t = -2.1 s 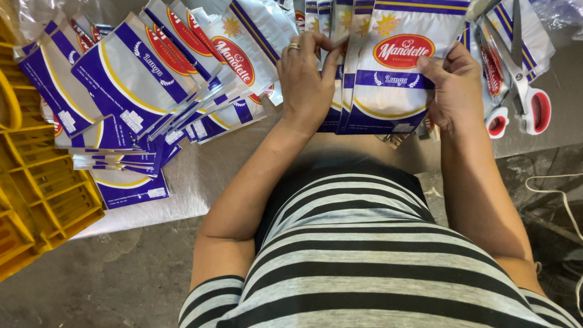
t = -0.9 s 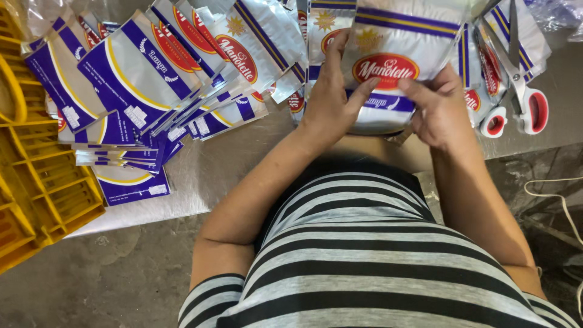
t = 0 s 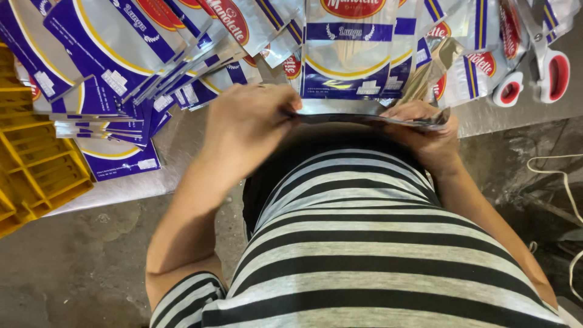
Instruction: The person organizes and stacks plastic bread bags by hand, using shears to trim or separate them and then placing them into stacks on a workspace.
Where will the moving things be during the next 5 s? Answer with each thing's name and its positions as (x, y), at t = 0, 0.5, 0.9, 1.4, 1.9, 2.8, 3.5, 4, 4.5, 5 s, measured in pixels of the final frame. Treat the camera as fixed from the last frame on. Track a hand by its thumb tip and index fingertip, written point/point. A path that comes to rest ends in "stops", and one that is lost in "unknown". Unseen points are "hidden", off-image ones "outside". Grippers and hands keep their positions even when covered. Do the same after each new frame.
stack of Manolette bread bags: (364, 114) (351, 112) (360, 116) (368, 110) (369, 105) (371, 101) (368, 103) (343, 66) (320, 50) outside
red and white scissors: (537, 46) (537, 46) (537, 46) (537, 46) (537, 46) (537, 46) (537, 46) (537, 46) (528, 71) (568, 79)
left hand: (292, 125)/(294, 107) (304, 131)/(301, 119) (300, 121)/(300, 102) (312, 123)/(313, 70) (313, 119)/(314, 107) (321, 111)/(321, 103) (321, 109)/(318, 102) (300, 86)/(295, 77) (281, 67)/(277, 72) (227, 9)/outside
right hand: (387, 132)/(395, 124) (386, 133)/(390, 113) (415, 120)/(413, 109) (413, 113)/(416, 100) (410, 109)/(411, 95) (410, 108)/(413, 77) (405, 109)/(412, 78) (501, 96)/(536, 72) (504, 105)/(547, 84) (527, 106)/(545, 101)

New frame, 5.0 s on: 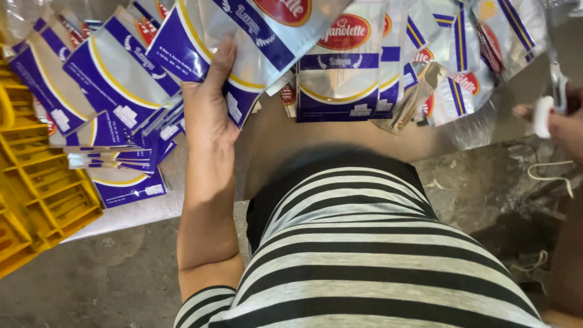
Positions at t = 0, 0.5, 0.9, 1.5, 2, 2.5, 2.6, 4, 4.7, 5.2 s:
stack of Manolette bread bags: (255, 29) (293, 19) (314, 38) (307, 37) (300, 37) (312, 60) (312, 61) (252, 67) (108, 84) (108, 84)
red and white scissors: (556, 87) (395, 121) (385, 102) (382, 102) (380, 102) (388, 104) (388, 105) (438, 110) (518, 71) (521, 61)
left hand: (228, 47)/(217, 26) (258, 45)/(244, 17) (275, 57)/(272, 46) (273, 55)/(268, 40) (274, 54)/(271, 43) (299, 68)/(299, 64) (300, 70)/(300, 63) (245, 76)/(238, 67) (122, 88)/(43, 82) (325, 88)/(308, 66)
right hand: (522, 113)/(540, 107) (413, 183)/(379, 143) (400, 172)/(377, 134) (393, 173)/(384, 138) (387, 171)/(384, 144) (391, 171)/(382, 144) (390, 171)/(383, 144) (418, 147)/(419, 112) (495, 107)/(529, 91) (378, 79)/(404, 60)

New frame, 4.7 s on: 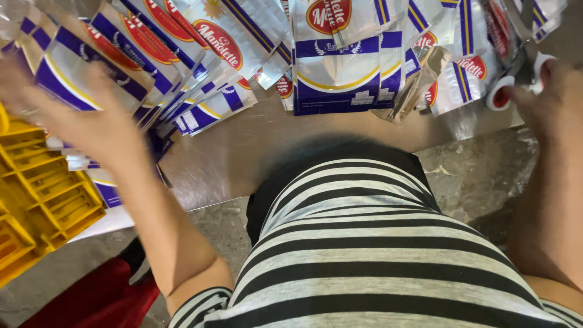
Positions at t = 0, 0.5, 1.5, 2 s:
stack of Manolette bread bags: (344, 56) (355, 52) (353, 53) (360, 58)
left hand: (111, 86)/(27, 83) (322, 79)/(303, 56) (310, 73)/(302, 73) (319, 78)/(300, 54)
right hand: (502, 92)/(539, 74) (378, 67)/(405, 46) (396, 71)/(400, 68) (398, 79)/(397, 63)

